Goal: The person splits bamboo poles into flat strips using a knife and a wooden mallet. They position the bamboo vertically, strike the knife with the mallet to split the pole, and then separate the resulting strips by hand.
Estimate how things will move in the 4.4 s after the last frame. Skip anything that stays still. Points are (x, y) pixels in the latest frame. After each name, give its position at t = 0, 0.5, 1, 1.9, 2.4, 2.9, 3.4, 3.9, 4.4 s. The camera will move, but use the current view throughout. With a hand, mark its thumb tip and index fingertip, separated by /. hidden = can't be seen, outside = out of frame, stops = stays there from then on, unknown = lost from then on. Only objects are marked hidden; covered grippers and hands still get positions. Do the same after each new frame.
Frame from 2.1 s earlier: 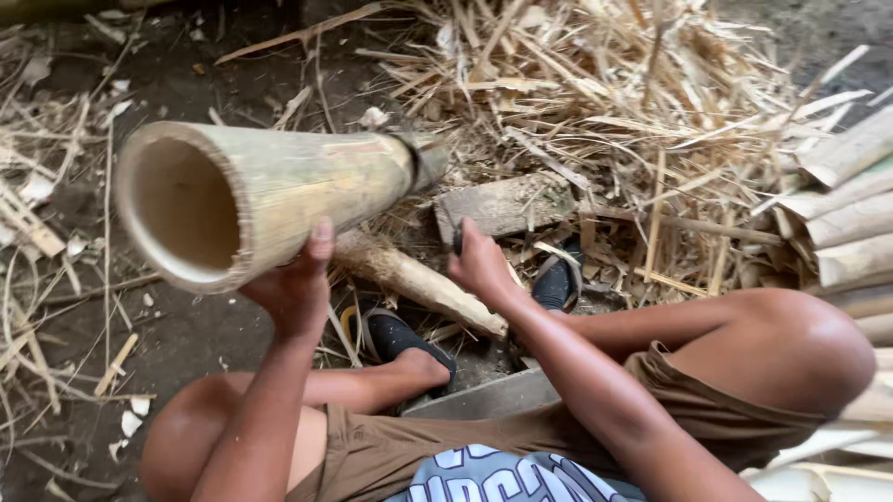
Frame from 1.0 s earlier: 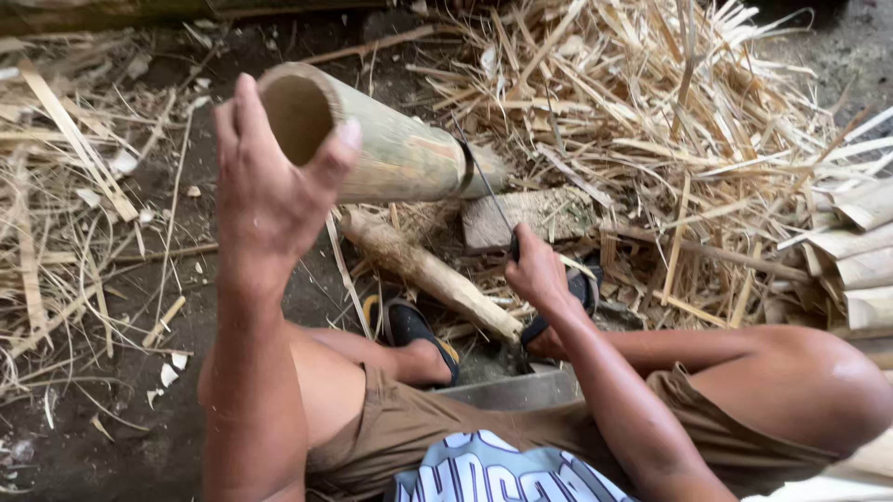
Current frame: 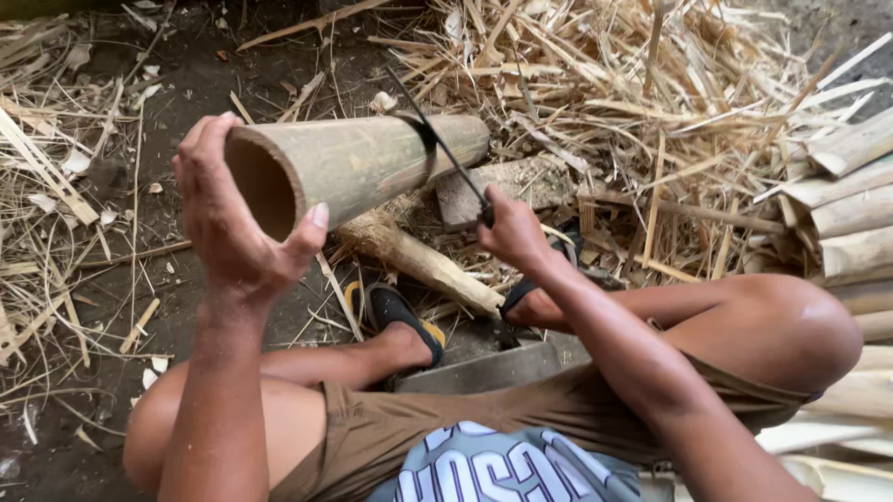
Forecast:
hollow bamboo pole: (360, 165) (357, 168) (330, 162) (372, 165) (385, 151) (373, 157) (368, 155) stops
long knife with dark handle: (446, 151) (464, 169) (431, 186) (433, 190) (375, 184) (471, 165) (469, 155) (427, 181) (407, 173)
left hand: (313, 205)/(230, 129) (305, 203)/(216, 129) (281, 196)/(186, 138) (340, 206)/(258, 128) (326, 228)/(265, 153) (321, 223)/(264, 145) (325, 204)/(257, 136) (310, 193)/(235, 136) (300, 199)/(223, 139)
right hand: (481, 224)/(486, 213) (498, 231)/(496, 213) (466, 246)/(468, 223) (465, 248)/(472, 228) (460, 256)/(465, 235) (496, 219)/(500, 204) (487, 221)/(495, 213) (456, 245)/(461, 225) (458, 239)/(463, 223)

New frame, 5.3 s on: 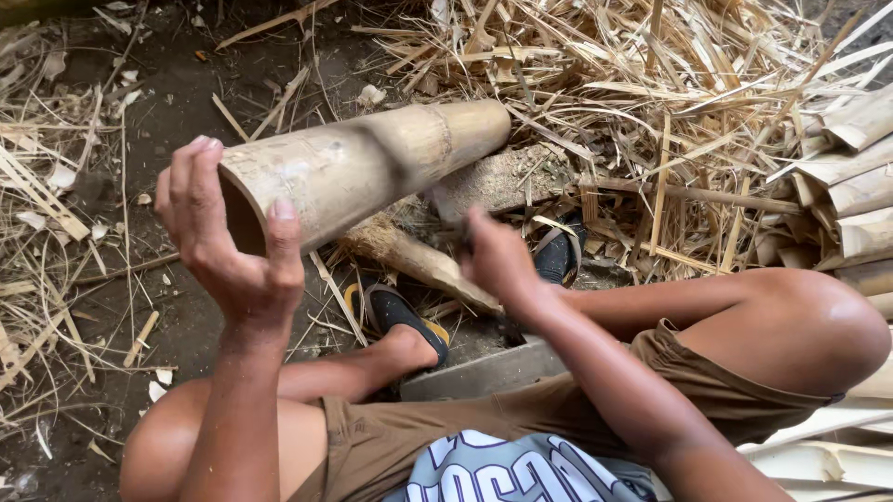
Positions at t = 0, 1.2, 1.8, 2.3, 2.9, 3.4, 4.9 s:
hollow bamboo pole: (363, 165) (363, 163) (359, 165) (359, 165) (355, 178) (345, 154) (361, 176)
long knife with dark handle: (419, 188) (463, 157) (430, 178) (380, 178) (437, 180) (464, 170) (449, 166)
left hand: (282, 203)/(217, 153) (271, 201)/(214, 156) (270, 186)/(210, 148) (277, 188)/(214, 159) (252, 194)/(191, 169) (251, 172)/(183, 123) (286, 220)/(226, 159)
right hand: (460, 243)/(468, 221) (489, 218)/(490, 205) (467, 244)/(473, 231) (457, 262)/(460, 240) (467, 247)/(471, 227) (487, 236)/(497, 212) (473, 231)/(479, 214)

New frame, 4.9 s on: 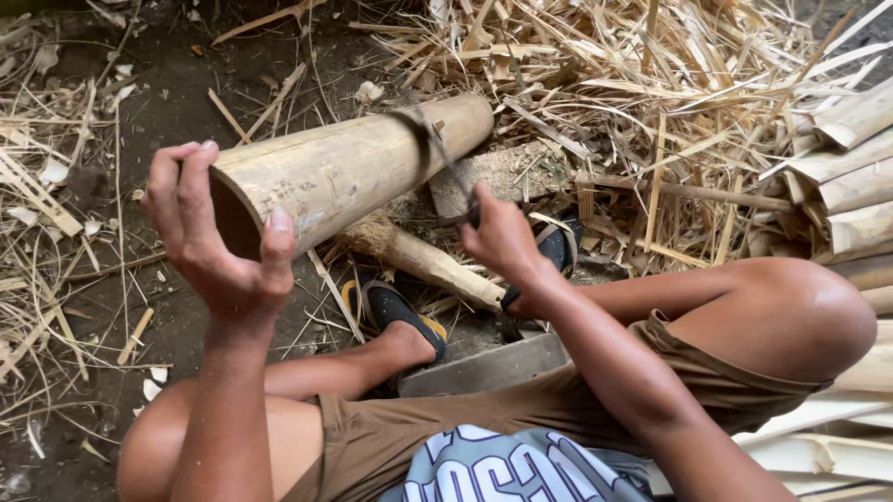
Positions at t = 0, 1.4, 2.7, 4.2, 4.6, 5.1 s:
long knife with dark handle: (444, 156) (391, 175) (439, 154) (403, 176) (400, 170) (453, 157)
left hand: (280, 213)/(217, 153) (273, 213)/(208, 162) (242, 202)/(180, 166) (292, 206)/(230, 145) (279, 211)/(223, 149) (270, 208)/(209, 152)
right hand: (470, 220)/(476, 204) (460, 238)/(462, 219) (465, 214)/(471, 201) (460, 244)/(466, 228) (464, 238)/(469, 223) (474, 225)/(483, 212)

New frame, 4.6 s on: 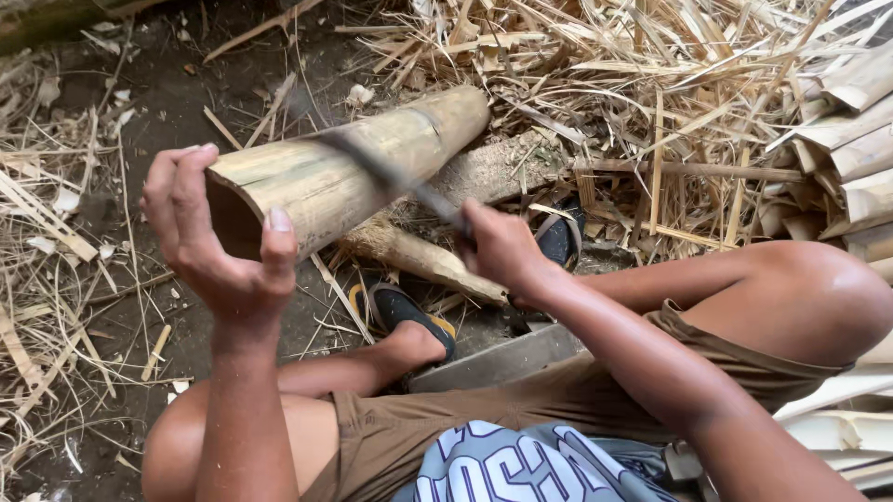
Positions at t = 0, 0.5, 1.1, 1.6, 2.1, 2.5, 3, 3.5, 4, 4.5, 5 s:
hollow bamboo pole: (349, 167) (338, 172) (339, 169) (349, 161) (335, 166) (281, 176) (363, 179) (359, 176) (347, 179) (344, 176) (338, 174)
long knife with dark handle: (395, 174) (448, 158) (399, 175) (361, 186) (422, 179) (422, 170) (423, 186) (485, 163) (485, 168) (413, 180) (386, 187)
left hand: (272, 223)/(215, 165) (262, 220)/(203, 169) (247, 208)/(194, 163) (258, 197)/(200, 155) (252, 205)/(186, 164) (186, 194)/(113, 168) (296, 232)/(213, 153) (278, 218)/(200, 150) (251, 207)/(176, 153) (253, 207)/(174, 162) (232, 198)/(150, 170)
right hand: (462, 238)/(467, 223) (473, 224)/(481, 211) (462, 249)/(470, 229) (458, 257)/(462, 238) (459, 243)/(465, 223) (464, 249)/(465, 204) (466, 255)/(456, 206) (495, 218)/(494, 178) (505, 232)/(505, 199) (458, 238)/(449, 204) (460, 254)/(448, 208)

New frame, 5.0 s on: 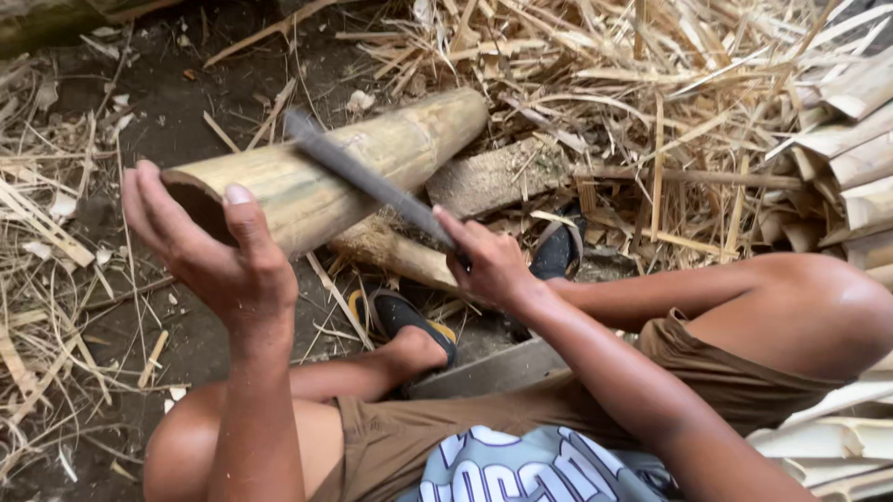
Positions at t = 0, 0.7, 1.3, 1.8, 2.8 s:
hollow bamboo pole: (332, 174) (349, 184) (338, 174) (329, 175) (325, 179)
long knife with dark handle: (380, 188) (415, 190) (438, 166) (399, 174) (483, 166)
left hand: (226, 198)/(141, 172) (313, 239)/(191, 152) (302, 238)/(185, 151) (283, 215)/(163, 156) (233, 196)/(129, 151)
right hand: (454, 255)/(441, 209) (462, 258)/(447, 206) (463, 223)/(457, 178) (448, 251)/(441, 206) (492, 214)/(499, 177)

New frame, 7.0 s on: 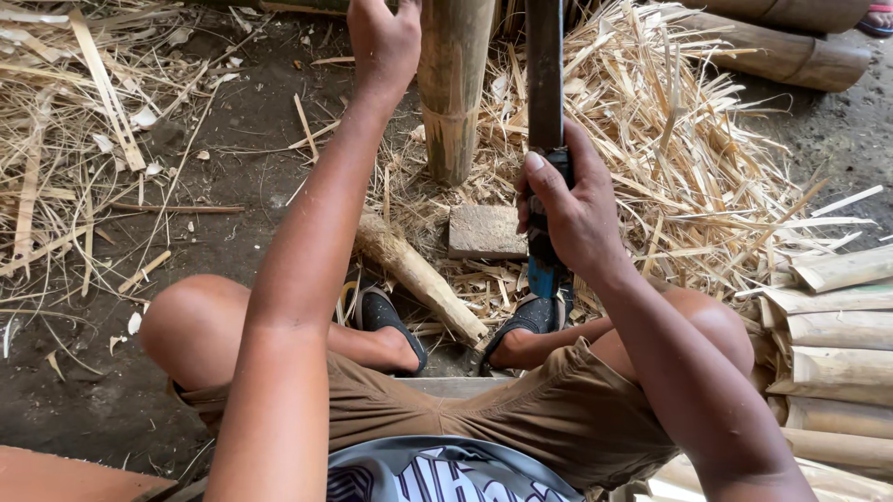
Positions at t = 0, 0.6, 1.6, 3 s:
long knife with dark handle: (546, 91) (442, 135) (315, 147) outside
wooden club mallet: (419, 279) (419, 279) (444, 195) (613, 97)
right hand: (529, 160)/(531, 126) (470, 184)/(463, 188) (470, 318)/(490, 269) (560, 218)/(605, 166)

